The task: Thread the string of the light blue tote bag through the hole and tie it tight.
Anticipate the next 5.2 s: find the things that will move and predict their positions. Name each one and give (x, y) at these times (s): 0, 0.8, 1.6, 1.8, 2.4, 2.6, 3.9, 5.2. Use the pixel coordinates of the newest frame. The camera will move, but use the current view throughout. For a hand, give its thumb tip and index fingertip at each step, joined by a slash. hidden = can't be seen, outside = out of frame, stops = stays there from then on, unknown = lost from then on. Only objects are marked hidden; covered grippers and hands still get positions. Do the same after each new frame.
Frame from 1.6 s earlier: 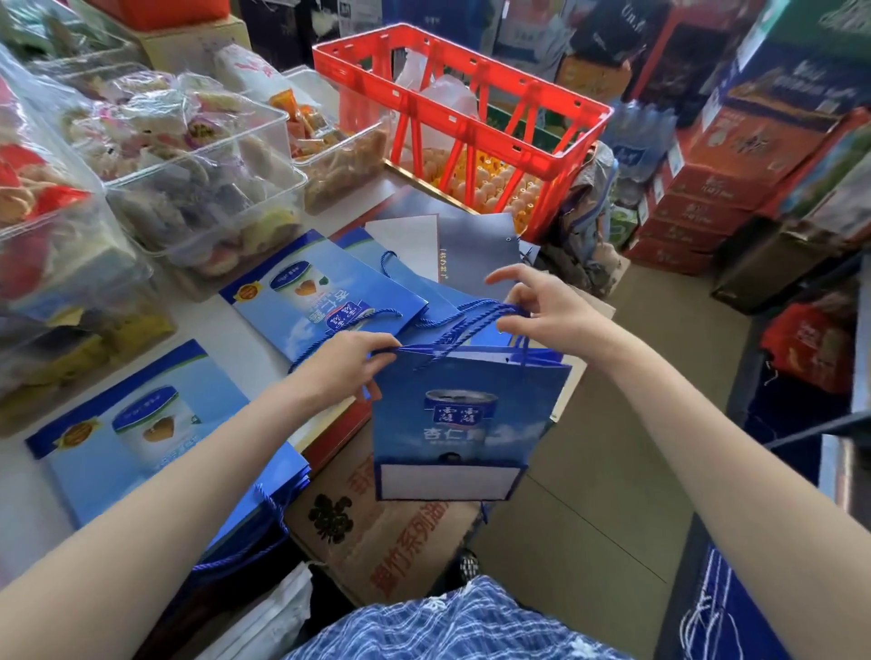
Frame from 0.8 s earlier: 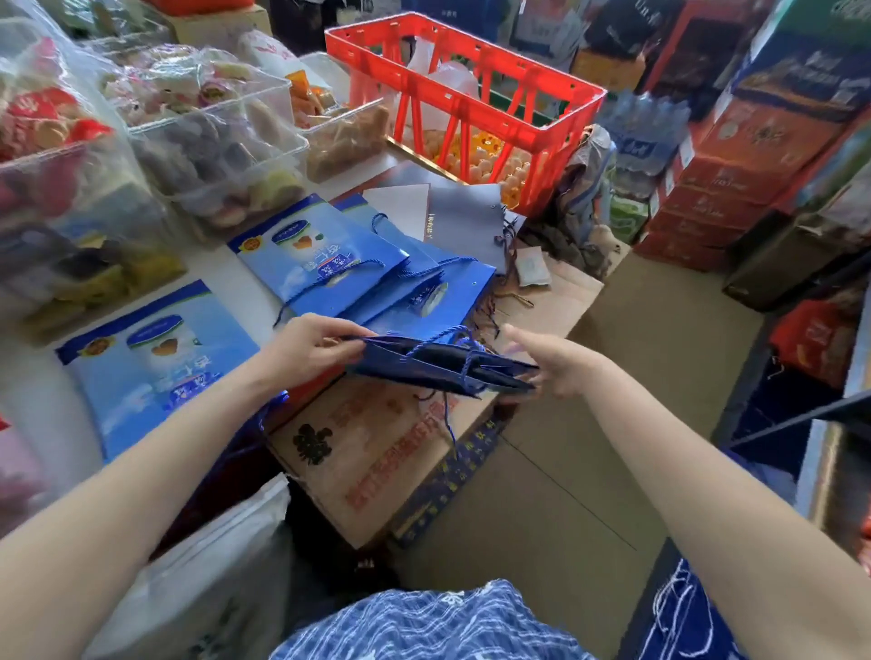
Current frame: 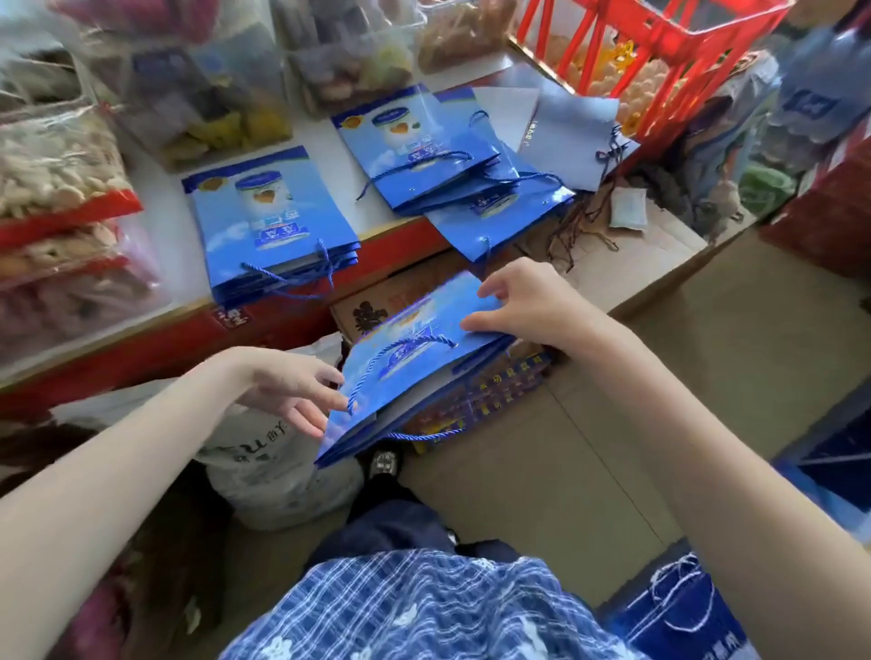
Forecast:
light blue paper tote bag: (408, 357) (315, 207) (259, 201) (248, 202) (258, 195) stops
light blue paper tote bag: (412, 144) (412, 144) (412, 144) (412, 144) (412, 144) (410, 146) (436, 158) (468, 165)
left hand: (360, 416)/(350, 388) (287, 283)/(256, 242) (254, 271)/(219, 245) (246, 268)/(211, 246) (333, 205)/(331, 191) (362, 199)/(358, 186) (384, 202)/(380, 200) (398, 162)/(395, 156)
right hand: (455, 318)/(474, 286) (370, 272)/(383, 224) (312, 245)/(329, 219) (304, 238)/(321, 213) (439, 170)/(449, 148) (450, 172)/(451, 160) (441, 147)/(427, 161) (410, 148)/(405, 152)

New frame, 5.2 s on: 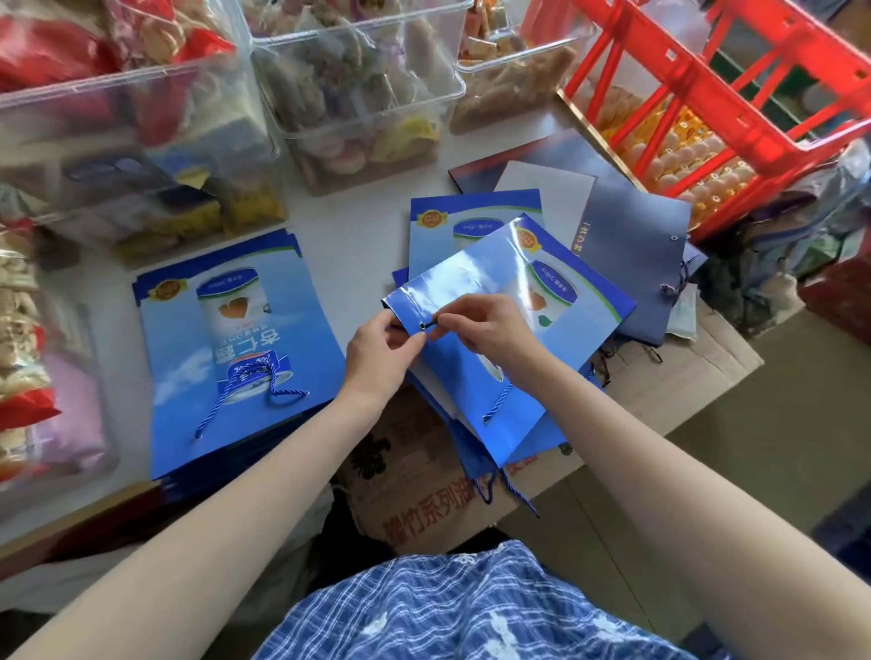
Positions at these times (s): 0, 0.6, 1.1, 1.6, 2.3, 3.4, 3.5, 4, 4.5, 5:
light blue paper tote bag: (514, 324) (514, 326) (504, 321) (519, 271) (592, 226) (504, 400) (501, 397) (507, 399) stops
left hand: (426, 332)/(422, 322) (412, 339)/(433, 327) (416, 347)/(422, 352) (426, 329)/(446, 291) outside (501, 277)/(498, 273) (500, 265)/(497, 263) (496, 272)/(490, 276) (502, 272)/(497, 277) (503, 273)/(499, 277)
right hand: (444, 318)/(437, 323) (430, 326)/(426, 316) (470, 353)/(472, 342) (511, 269)/(506, 271) (734, 174)/(772, 164) (562, 292)/(553, 308) (546, 298)/(546, 314) (520, 293)/(525, 316) (523, 291)/(527, 314) (530, 286)/(535, 305)

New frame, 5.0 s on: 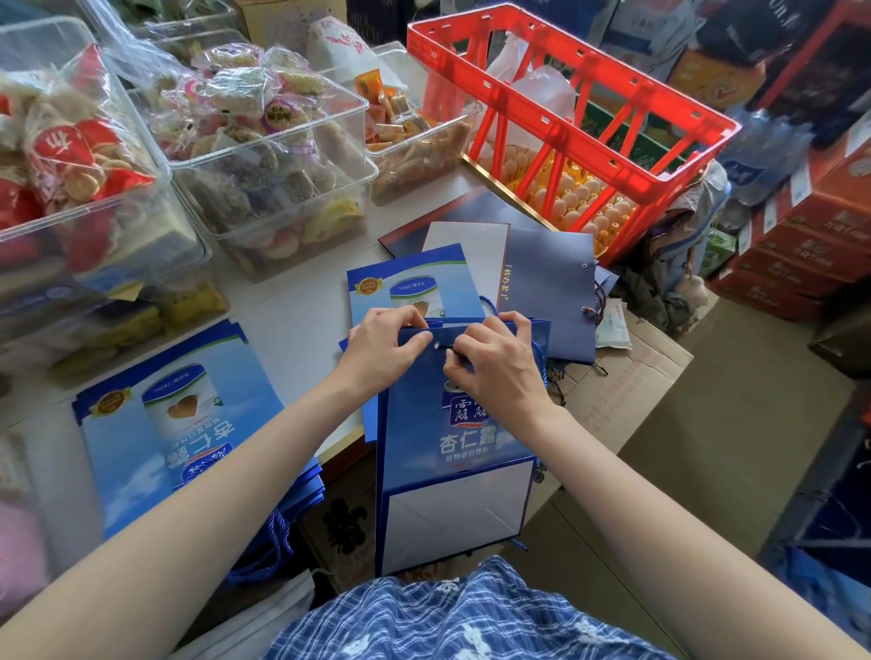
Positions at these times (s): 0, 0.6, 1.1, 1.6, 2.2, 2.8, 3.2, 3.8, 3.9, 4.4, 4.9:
light blue paper tote bag: (460, 442) (459, 446) (459, 442) (461, 443) (461, 449) (462, 451) (463, 451) (462, 455) (455, 459) (448, 465) (425, 459)
left hand: (430, 331)/(427, 335) (441, 349)/(428, 341) (431, 343)/(419, 336) (448, 347)/(429, 341) (439, 358)/(428, 347) (439, 360)/(430, 349) (437, 359)/(426, 349) (440, 369)/(430, 356) (441, 385)/(426, 366) (432, 403)/(426, 386) (432, 395)/(419, 387)
right hand: (454, 338)/(465, 353) (452, 343)/(460, 352) (446, 355)/(455, 367) (451, 346)/(457, 351) (449, 367)/(452, 363) (453, 363)/(457, 361) (452, 367)/(455, 369) (449, 364)/(463, 352) (467, 343)/(463, 361) (433, 379)/(446, 394) (444, 369)/(450, 374)

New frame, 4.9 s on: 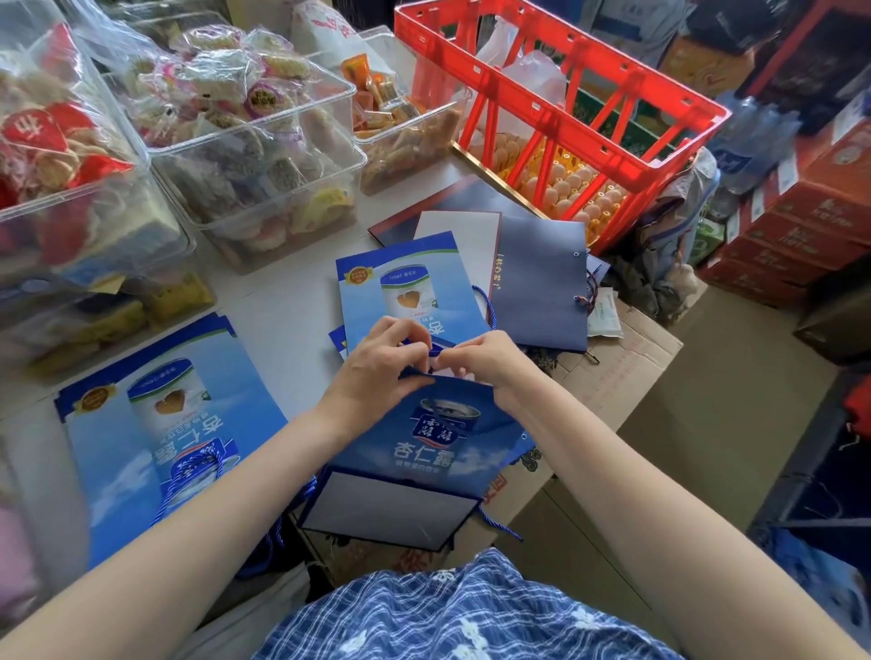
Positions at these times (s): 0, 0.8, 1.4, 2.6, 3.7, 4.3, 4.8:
light blue paper tote bag: (419, 449) (444, 470) (397, 500) (402, 492) (399, 490) (400, 485) (408, 486)
left hand: (425, 385)/(411, 377) (411, 364)/(405, 398) (351, 420)/(335, 423) (359, 404)/(356, 405) (372, 413)/(368, 411) (348, 391)/(338, 387) (369, 415)/(360, 425)
right hand: (437, 359)/(443, 364) (430, 346)/(431, 348) (375, 412)/(373, 418) (372, 421)/(367, 404) (378, 404)/(367, 396) (380, 405)/(372, 380) (394, 397)/(378, 385)

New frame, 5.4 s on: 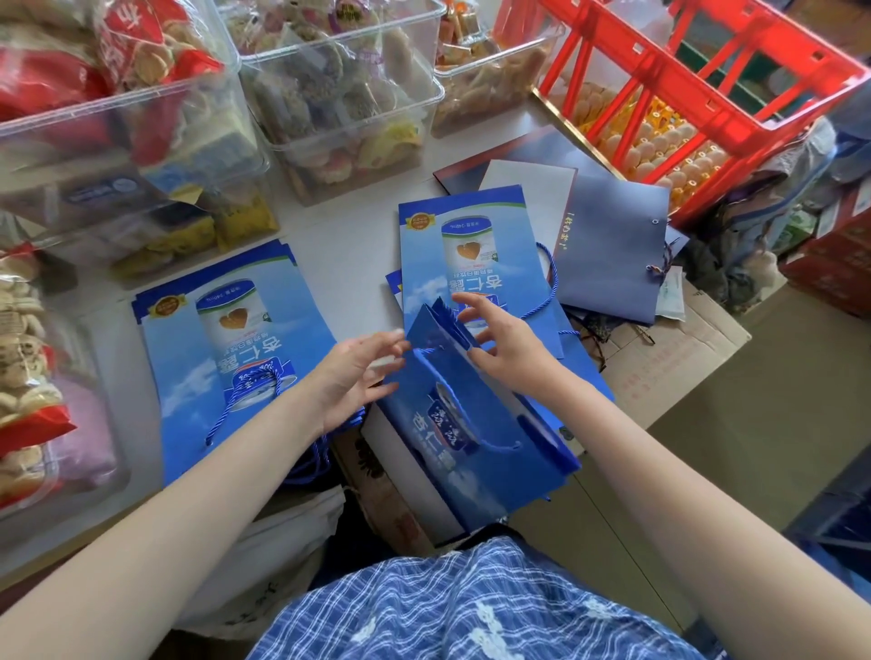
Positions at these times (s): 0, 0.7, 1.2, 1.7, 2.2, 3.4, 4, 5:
light blue paper tote bag: (463, 429) (443, 441) (439, 440) (447, 429) (440, 428) (440, 431) (452, 424) (463, 446)
left hand: (415, 338)/(401, 347) (407, 346)/(418, 309) (407, 349)/(426, 315) (422, 323)/(429, 340) (426, 332)/(421, 330) (433, 337)/(428, 336) (422, 302)/(415, 310) (440, 314)/(442, 325)
right hand: (473, 347)/(450, 299) (437, 326)/(432, 313) (437, 332)/(427, 321) (453, 315)/(449, 312) (451, 338)/(438, 331) (443, 327)/(434, 323) (445, 334)/(442, 319) (463, 363)/(475, 343)

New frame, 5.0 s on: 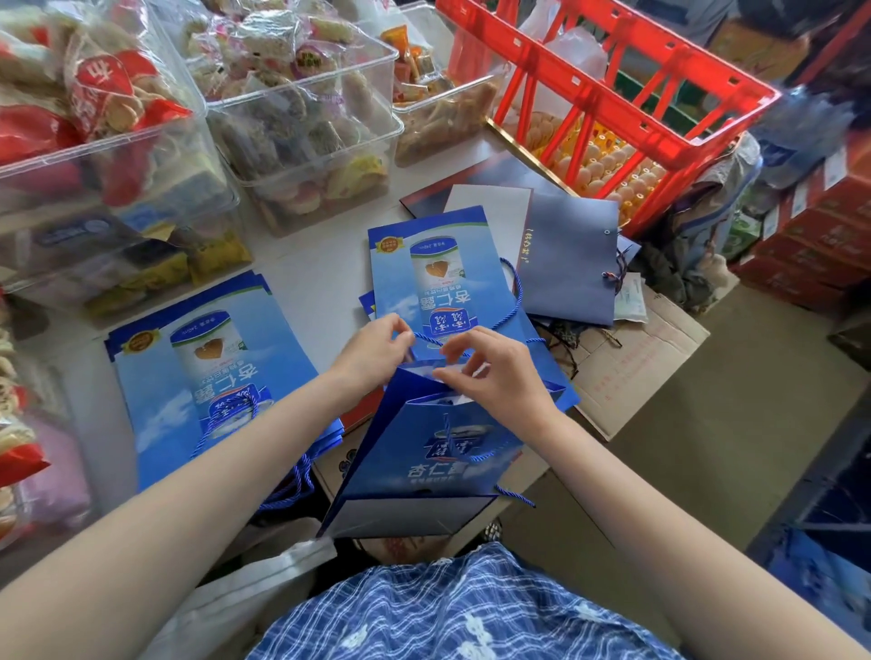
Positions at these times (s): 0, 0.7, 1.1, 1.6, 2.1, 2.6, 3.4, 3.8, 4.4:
left hand: (409, 328)/(411, 338) (408, 359)/(415, 369) (390, 330)/(391, 336) (475, 420)/(482, 388) (438, 409)/(435, 404) (450, 417)/(453, 417) (458, 400)/(455, 401) (457, 394)/(452, 393) (410, 412)/(416, 393)
right hand: (432, 371)/(442, 352) (430, 385)/(433, 385) (490, 397)/(487, 372) (497, 436)/(503, 436) (523, 427)/(515, 414) (504, 463)/(482, 422) (505, 439)/(472, 445) (494, 453)/(493, 451) (497, 407)/(491, 409)

